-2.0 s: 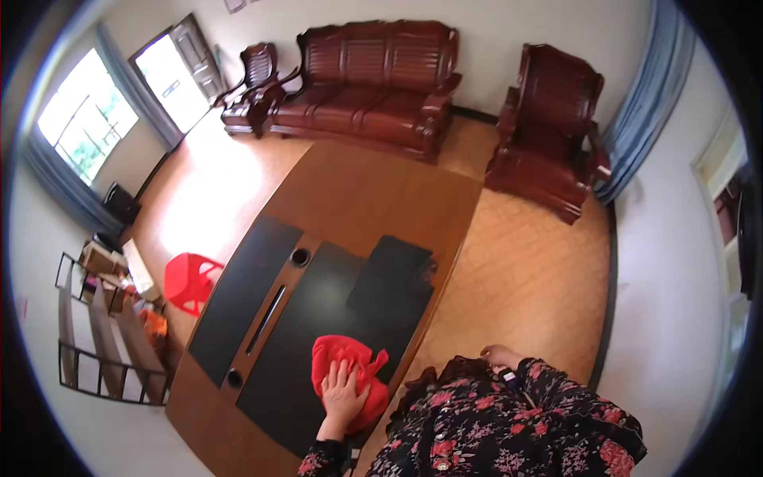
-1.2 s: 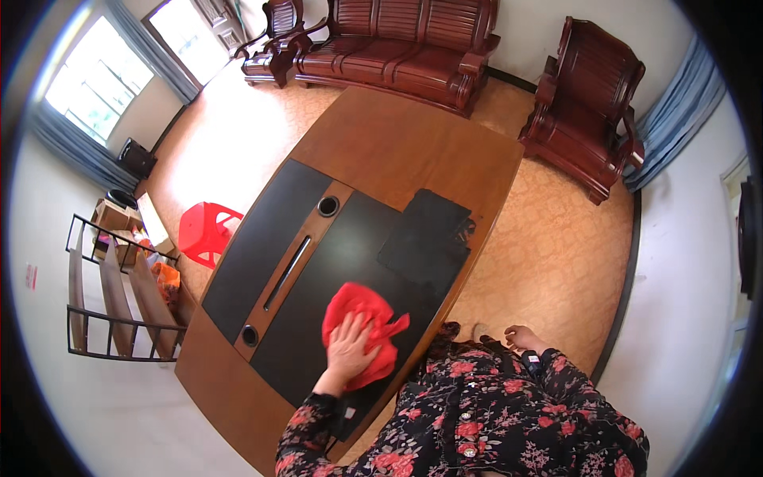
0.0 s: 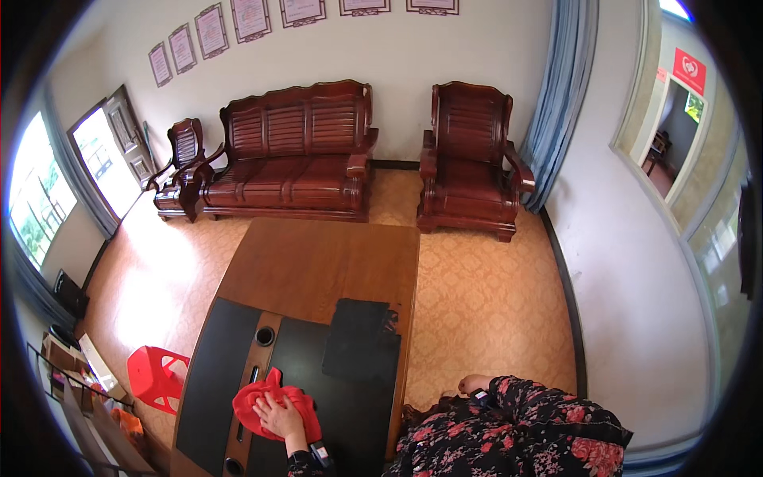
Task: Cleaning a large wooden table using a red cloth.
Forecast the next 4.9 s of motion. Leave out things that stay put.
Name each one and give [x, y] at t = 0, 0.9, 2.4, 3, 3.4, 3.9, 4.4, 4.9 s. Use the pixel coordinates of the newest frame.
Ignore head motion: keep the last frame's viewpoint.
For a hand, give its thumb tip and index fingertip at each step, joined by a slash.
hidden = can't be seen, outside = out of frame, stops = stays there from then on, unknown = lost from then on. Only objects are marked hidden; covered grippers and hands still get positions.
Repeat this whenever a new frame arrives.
red cloth: [275, 408] [331, 421] [342, 421] [319, 405] [307, 354] [299, 388] [336, 400] [284, 364]
left hand: [288, 400]/[269, 395] [347, 423]/[330, 409] [364, 422]/[346, 408] [332, 398]/[311, 390] [322, 345]/[303, 343] [310, 377]/[292, 372] [352, 399]/[333, 386] [294, 358]/[276, 353]
right hand: [459, 392]/[461, 391] [451, 389]/[451, 387] [446, 402]/[448, 399] [436, 385]/[435, 382] [470, 360]/[472, 359] [464, 354]/[463, 354] [454, 364]/[452, 363] [454, 363]/[453, 362]

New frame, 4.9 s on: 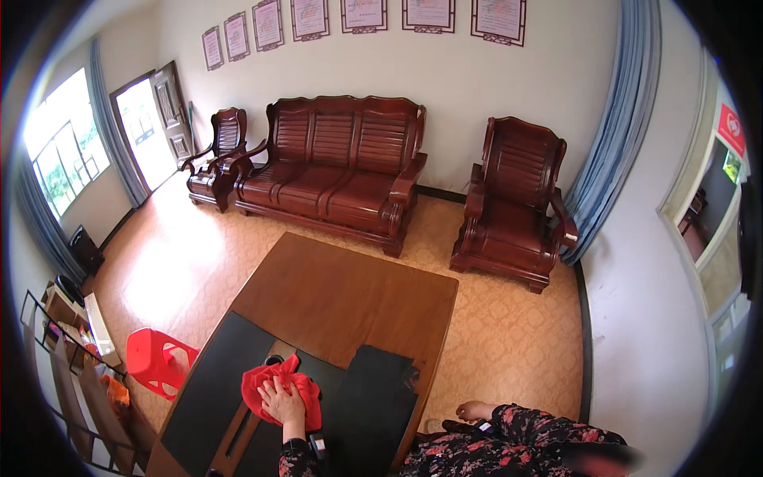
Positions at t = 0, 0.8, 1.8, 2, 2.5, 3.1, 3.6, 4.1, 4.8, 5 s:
red cloth: [281, 392] [292, 392] [327, 408] [329, 440] [303, 395] [301, 396] [336, 441] [331, 384] [334, 400] [335, 400]
left hand: [293, 388]/[275, 380] [306, 387]/[287, 379] [345, 410]/[329, 395] [346, 458]/[338, 439] [321, 393]/[302, 383] [316, 391]/[297, 380] [355, 450]/[342, 433] [347, 379]/[331, 366] [350, 399]/[335, 383] [351, 405]/[336, 389]

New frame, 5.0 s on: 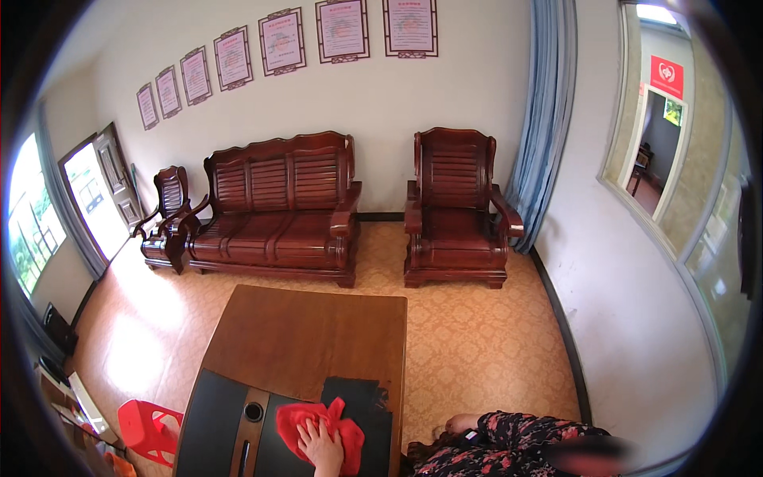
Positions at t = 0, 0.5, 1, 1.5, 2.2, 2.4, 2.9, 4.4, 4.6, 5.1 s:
red cloth: [320, 433] [278, 457] outside [275, 438] [297, 403] [308, 410] [300, 416] [308, 354] [276, 343] [304, 330]
left hand: [335, 435]/[318, 423] [288, 449]/[266, 444] outside/[337, 475] [288, 427]/[267, 424] [308, 394]/[288, 385] [327, 406]/[309, 393] [310, 410]/[288, 399] [323, 352]/[306, 340] [291, 328]/[271, 326] [318, 330]/[303, 318]
right hand: [444, 437]/[444, 436] [443, 434]/[446, 434] [437, 439]/[436, 436] [447, 433]/[447, 433] [456, 436]/[452, 433] [458, 432]/[458, 429] [433, 418]/[424, 417] [439, 390]/[438, 391] [465, 380]/[464, 380] [446, 377]/[445, 378]

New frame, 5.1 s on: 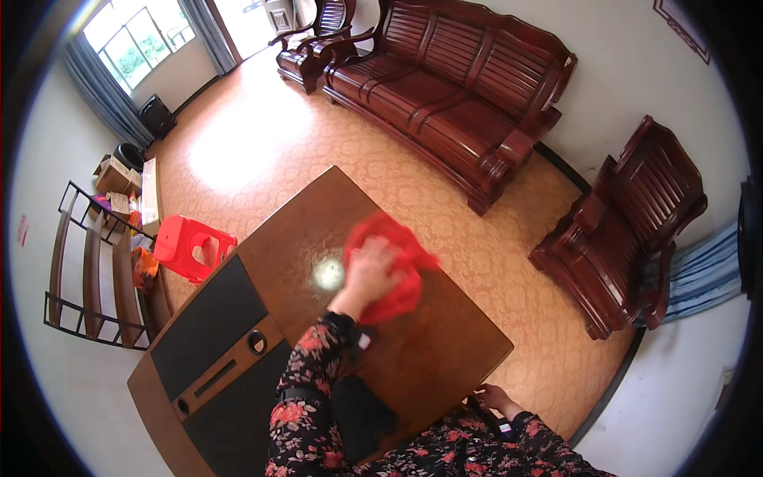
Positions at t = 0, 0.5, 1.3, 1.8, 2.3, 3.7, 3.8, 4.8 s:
red cloth: [385, 267] [360, 221] [466, 353] [287, 297] [350, 338] [420, 351] [420, 351] [303, 242]
left hand: [400, 277]/[394, 251] [380, 218]/[366, 196] [476, 371]/[488, 341] [311, 293]/[287, 277] [364, 346]/[354, 321] [447, 352]/[420, 331] [446, 349]/[419, 328] [313, 222]/[287, 225]
right hand: [476, 396]/[475, 393] [483, 417]/[483, 414] [487, 388]/[483, 387] [489, 401]/[489, 401] [471, 388]/[469, 383] [554, 322]/[551, 324] [553, 320]/[550, 323] [478, 226]/[473, 228]

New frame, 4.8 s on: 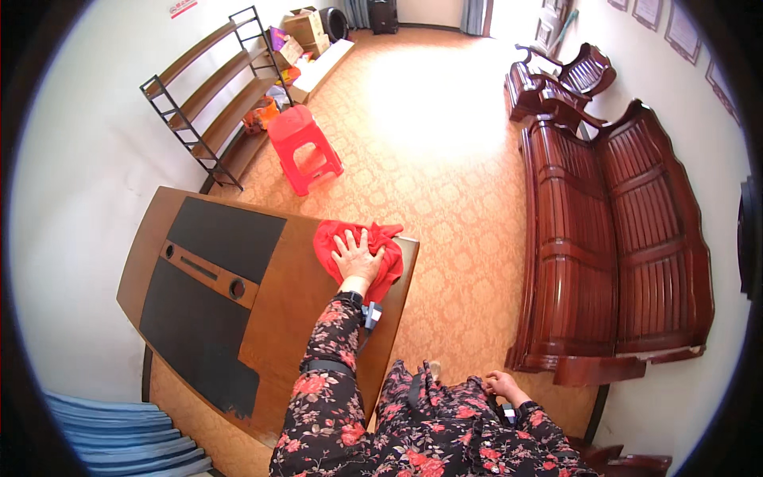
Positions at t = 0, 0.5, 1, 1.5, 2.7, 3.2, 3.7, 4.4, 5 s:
red cloth: [359, 254] [369, 290] [351, 285] [370, 257] [342, 254] [360, 259] [274, 368] [271, 290] [317, 234]
left hand: [382, 250]/[362, 229] [377, 285]/[359, 267] [333, 403]/[306, 407] [339, 390]/[314, 396] [300, 456]/[304, 460] [289, 451]/[300, 460] [285, 452]/[295, 459] [290, 455]/[299, 463] [286, 448]/[295, 458]
right hand: [486, 381]/[484, 376] [398, 286]/[392, 278] [340, 316]/[323, 295] [357, 272]/[351, 248] [328, 268]/[323, 244] [345, 272]/[341, 247] [290, 391]/[270, 383] [265, 315]/[257, 300] [306, 240]/[304, 219]

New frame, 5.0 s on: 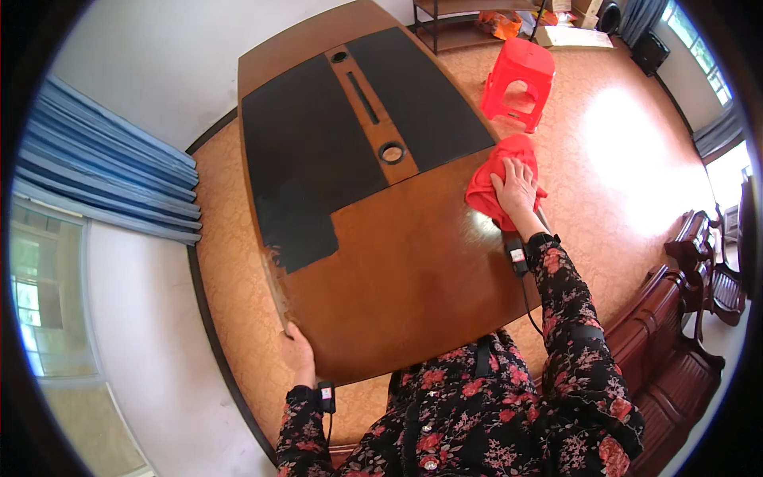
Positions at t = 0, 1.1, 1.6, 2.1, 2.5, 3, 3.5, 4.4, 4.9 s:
red cloth: [504, 181] [311, 290] [414, 318] [447, 173] [469, 239] [450, 197] [429, 191] [428, 173] [423, 156]
left hand: [292, 323]/[287, 332] [291, 345]/[300, 332] [291, 357]/[286, 348] [382, 286]/[360, 270] [375, 290]/[354, 273] [406, 283]/[381, 269] [430, 287]/[405, 282] [485, 382]/[462, 383] [507, 408]/[495, 420]
right hand: [491, 176]/[505, 157] [295, 308]/[287, 282] [411, 350]/[404, 321] [427, 182]/[433, 155] [458, 265]/[457, 235] [444, 218]/[433, 192] [423, 212]/[408, 190] [426, 193]/[407, 174] [425, 177]/[402, 157]

